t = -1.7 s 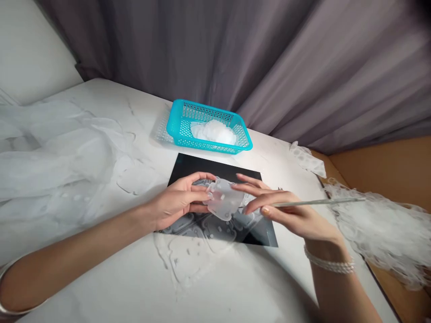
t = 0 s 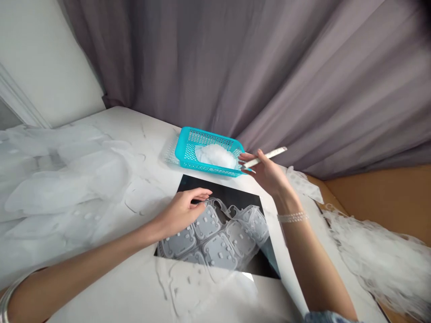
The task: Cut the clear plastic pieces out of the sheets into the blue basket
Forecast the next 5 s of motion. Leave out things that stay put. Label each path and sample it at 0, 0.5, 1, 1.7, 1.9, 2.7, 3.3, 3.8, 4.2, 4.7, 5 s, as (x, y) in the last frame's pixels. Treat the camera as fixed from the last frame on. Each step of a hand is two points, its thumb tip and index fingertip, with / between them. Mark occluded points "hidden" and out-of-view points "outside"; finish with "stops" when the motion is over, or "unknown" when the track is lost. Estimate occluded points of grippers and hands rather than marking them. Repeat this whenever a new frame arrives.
white craft knife: (264, 158) (277, 190) (303, 188) (232, 209) (229, 210) (217, 244) (240, 218) (304, 207) (292, 203) (266, 214) (265, 222)
clear plastic sheet with molded squares: (212, 244) (213, 244) (222, 229) (216, 229) (216, 229) (216, 229) (216, 229) (225, 226) (222, 234) stops
clear square plastic piece: (207, 223) (207, 223) (218, 211) (212, 199) (212, 199) (212, 199) (214, 199) (250, 197) (221, 208) (223, 218) (223, 216)
clear square plastic piece: (179, 242) (179, 242) (197, 221) hidden hidden hidden hidden hidden hidden hidden hidden
left hand: (205, 202)/(212, 192) (218, 205)/(229, 201) (232, 178)/(241, 173) (196, 224)/(205, 215) (196, 225)/(205, 215) (191, 227)/(202, 217) (190, 229)/(206, 217) (206, 216)/(213, 212) (230, 211)/(231, 212) (232, 210)/(226, 220) (237, 212)/(229, 219)
right hand: (257, 147)/(243, 155) (267, 189)/(257, 201) (298, 179)/(280, 181) (212, 205)/(208, 210) (208, 204)/(205, 208) (207, 219)/(201, 207) (224, 205)/(215, 198) (276, 192)/(268, 189) (261, 188)/(248, 193) (239, 206)/(254, 206) (240, 205)/(253, 206)

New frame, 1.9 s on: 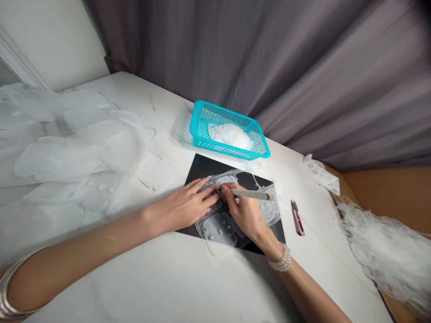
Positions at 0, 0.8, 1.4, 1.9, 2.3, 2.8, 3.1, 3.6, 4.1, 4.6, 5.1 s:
white craft knife: (246, 194) (230, 226) (256, 203) (339, 200) (326, 194) (288, 203) (286, 210) (291, 200) (297, 208) (296, 208) (305, 207)
clear plastic sheet with molded squares: (226, 215) (226, 215) (226, 215) (241, 210) (239, 216) stops
clear square plastic piece: (226, 181) (226, 181) (228, 182) (270, 183) (236, 192) (239, 202) (238, 200) (237, 200) (235, 194) (236, 193) (237, 189)
left hand: (209, 206)/(218, 196) (204, 207)/(215, 198) (203, 209)/(219, 199) (223, 198)/(228, 195) (247, 195)/(247, 196) (251, 195)/(243, 204) (254, 197)/(244, 203) (257, 193)/(251, 195) (240, 180)/(231, 183) (240, 182)/(235, 183) (229, 174)/(228, 180)
right hand: (224, 186)/(219, 190) (221, 200)/(214, 189) (240, 189)/(231, 180) (305, 181)/(295, 176) (290, 175)/(271, 179) (259, 191)/(275, 193) (259, 190)/(274, 193) (265, 181)/(282, 192) (260, 192)/(277, 196) (257, 191)/(277, 199) (262, 188)/(282, 199)

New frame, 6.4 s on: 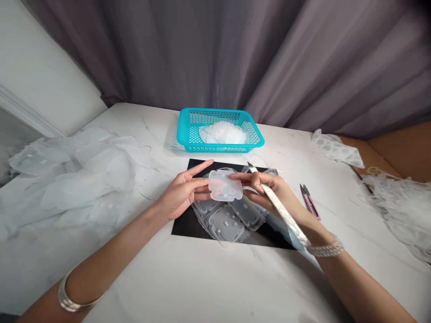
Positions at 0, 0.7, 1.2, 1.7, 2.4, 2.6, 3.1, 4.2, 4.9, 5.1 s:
white craft knife: (281, 209) (267, 149) (282, 182) (310, 173) (230, 187) (226, 188) (219, 190) (220, 209) (213, 214) (211, 210)
clear plastic sheet with molded squares: (230, 212) (230, 212) (236, 206) (243, 199) (230, 196) stops
clear square plastic piece: hidden (207, 198) (207, 195) (215, 185) (209, 180) stops
left hand: (210, 180)/(212, 160) (194, 178)/(200, 166) (199, 180)/(201, 182) (205, 177)/(212, 173) (202, 214)/(209, 194) (202, 214)/(209, 196) (201, 214)/(208, 197) (196, 211)/(202, 199) (195, 213)/(204, 198) (199, 213)/(206, 198)
right hand: (243, 193)/(260, 196) (251, 139)/(264, 143) (275, 178)/(284, 178) (303, 166)/(307, 171) (209, 184)/(206, 187) (205, 185)/(203, 189) (201, 185)/(200, 191) (204, 193)/(201, 199) (207, 197)/(196, 187) (206, 198)/(193, 187)

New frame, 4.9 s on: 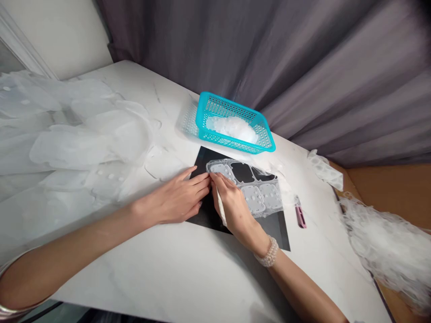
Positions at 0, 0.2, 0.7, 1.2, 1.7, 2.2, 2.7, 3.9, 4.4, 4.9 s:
white craft knife: (220, 205) (220, 201) (333, 187) (312, 193) (276, 178) (272, 183) (279, 172) (302, 174) (292, 186) (322, 166)
clear plastic sheet with molded squares: (244, 189) (244, 189) (255, 189) (251, 196) stops
clear square plastic piece: (222, 171) (222, 171) (283, 173) (239, 179) (238, 190) (242, 187) (229, 169) (242, 166) (237, 165) (229, 115)
left hand: (203, 200)/(211, 188) (205, 201)/(212, 188) (205, 194)/(216, 188) (246, 160)/(246, 179) (248, 185)/(241, 178) (255, 181)/(244, 187) (245, 161)/(241, 162) (229, 152)/(235, 157) (231, 165)/(238, 161) (231, 116)/(234, 113)
right hand: (217, 188)/(207, 175) (216, 188)/(204, 174) (303, 168)/(303, 171) (287, 180)/(256, 170) (252, 173)/(270, 175) (255, 172)/(270, 173) (261, 163)/(277, 169) (266, 161)/(285, 168) (263, 167)/(279, 174) (298, 156)/(310, 159)

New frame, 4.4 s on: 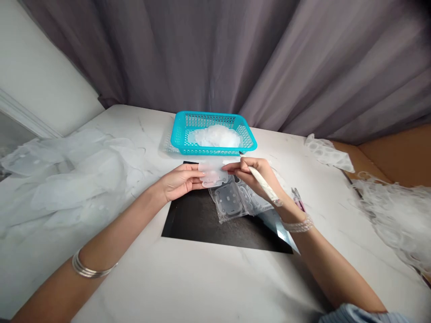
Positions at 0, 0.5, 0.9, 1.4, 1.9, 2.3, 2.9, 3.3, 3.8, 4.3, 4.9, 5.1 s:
white craft knife: (263, 184) (287, 157) (381, 145) (368, 191) (330, 198) (291, 193) (276, 197) (274, 215) (256, 212) outside (311, 168) (308, 168)
clear plastic sheet with molded squares: (239, 198) (239, 198) (239, 198) (239, 194) (226, 207) (213, 200) (213, 200) (213, 200) (213, 200) (208, 200) (219, 214) (219, 214)
clear square plastic piece: (213, 173) (199, 128) hidden hidden hidden hidden hidden hidden hidden hidden hidden hidden
clear square plastic piece: hidden hidden hidden hidden (267, 190) (261, 183) (261, 183) (261, 183) (261, 183) (362, 196) (259, 172) (257, 171)
left hand: (208, 174)/(214, 168) (198, 129)/(202, 125) (239, 176)/(245, 160) (221, 198)/(222, 181) (183, 213)/(177, 210) (252, 211)/(256, 198) (250, 210)/(255, 199) (249, 210)/(253, 200) (247, 209)/(254, 195) (245, 210)/(254, 198) (242, 172)/(242, 173) (242, 170)/(239, 173)
right hand: (231, 171)/(250, 174) (261, 153)/(274, 153) (347, 129)/(342, 141) (346, 171)/(312, 174) (306, 183)/(287, 181) (268, 189)/(262, 193) (264, 194)/(257, 195) (261, 202)/(254, 199) (252, 198)/(243, 189) (399, 190)/(402, 190) (292, 162)/(286, 159) (288, 162)/(282, 160)

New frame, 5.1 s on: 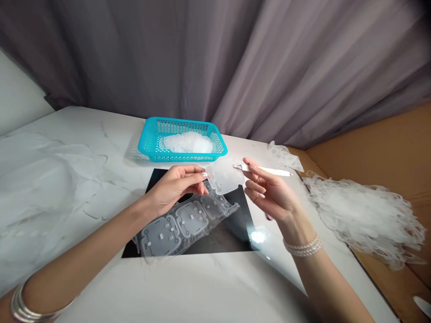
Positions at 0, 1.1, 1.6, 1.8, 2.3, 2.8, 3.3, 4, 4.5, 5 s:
white craft knife: (264, 170) (252, 164) (241, 173) (241, 173) (246, 168) (241, 172) (239, 173) (221, 191) (260, 175) (244, 182)
clear plastic sheet with molded squares: (188, 220) (188, 220) (188, 220) (188, 220) (188, 220) (188, 220) (188, 220) (187, 216) (191, 214) (202, 205)
clear square plastic piece: (225, 175) (213, 189) (215, 198) (214, 198) (212, 193) (211, 193) (210, 196) hidden hidden hidden
left hand: (210, 175)/(208, 178) (210, 180)/(208, 169) (216, 190)/(217, 174) (214, 188)/(216, 171) (214, 185)/(212, 173) (214, 184)/(212, 172) (211, 192)/(216, 175) (182, 135)/(173, 112) (194, 177)/(205, 171) (198, 219)/(210, 210)
right hand: (248, 165)/(245, 164) (241, 173)/(240, 183) (223, 191)/(222, 194) (222, 191)/(225, 195) (231, 178)/(227, 186) (223, 192)/(227, 196) (222, 191)/(234, 200) (223, 206)/(226, 204) (251, 188)/(253, 190) (240, 189)/(237, 192)

